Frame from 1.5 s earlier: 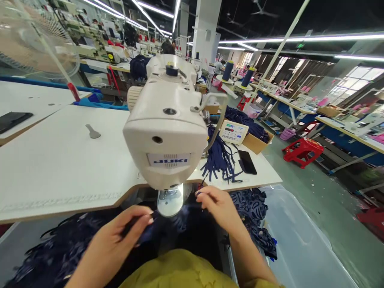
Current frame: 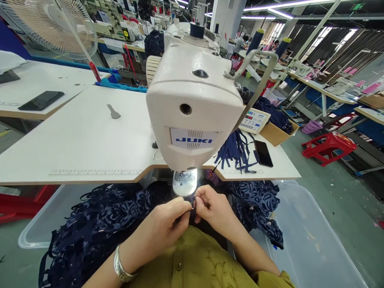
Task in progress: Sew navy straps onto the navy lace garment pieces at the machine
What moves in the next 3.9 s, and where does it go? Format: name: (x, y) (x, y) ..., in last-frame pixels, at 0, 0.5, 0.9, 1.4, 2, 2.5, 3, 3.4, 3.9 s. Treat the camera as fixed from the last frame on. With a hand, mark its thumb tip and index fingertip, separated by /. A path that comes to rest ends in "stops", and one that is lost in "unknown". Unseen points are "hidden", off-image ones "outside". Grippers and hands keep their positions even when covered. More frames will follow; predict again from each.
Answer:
navy strap with metal slider: (194, 205) (199, 196) (207, 191) (218, 202) (196, 177) (193, 175) (194, 176) (199, 179) (204, 189)
navy lace garment piece: (187, 216) (180, 212) (182, 210) (183, 212) (179, 199) (180, 185) (186, 190) (185, 198) (185, 206)
left hand: (185, 214)/(187, 222) (185, 207)/(183, 206) (190, 205)/(189, 203) (188, 208)/(190, 206) (183, 199)/(178, 187) (181, 202)/(194, 190) (179, 201)/(193, 189) (187, 198)/(188, 181) (183, 200)/(191, 193)
right hand: (195, 202)/(193, 202) (202, 193)/(201, 192) (196, 204)/(194, 200) (201, 202)/(198, 209) (193, 185)/(191, 187) (191, 177)/(196, 176) (194, 180)/(198, 183) (193, 189)/(195, 194) (195, 200)/(191, 201)

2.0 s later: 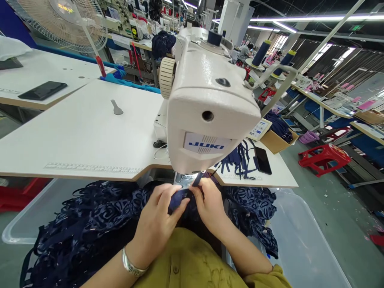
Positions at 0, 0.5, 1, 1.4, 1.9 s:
navy strap with metal slider: (197, 180) (195, 178) (196, 179) (201, 183) (206, 193)
navy lace garment piece: (179, 202) (181, 187) (187, 193) (186, 201) (186, 210)
left hand: (183, 202)/(180, 189) (181, 205)/(195, 193) (179, 204)/(194, 193) (188, 201)/(191, 184) (185, 203)/(192, 197)
right hand: (195, 188)/(192, 190) (193, 180)/(197, 179) (195, 183)/(199, 187) (194, 192)/(197, 197) (196, 204)/(193, 205)

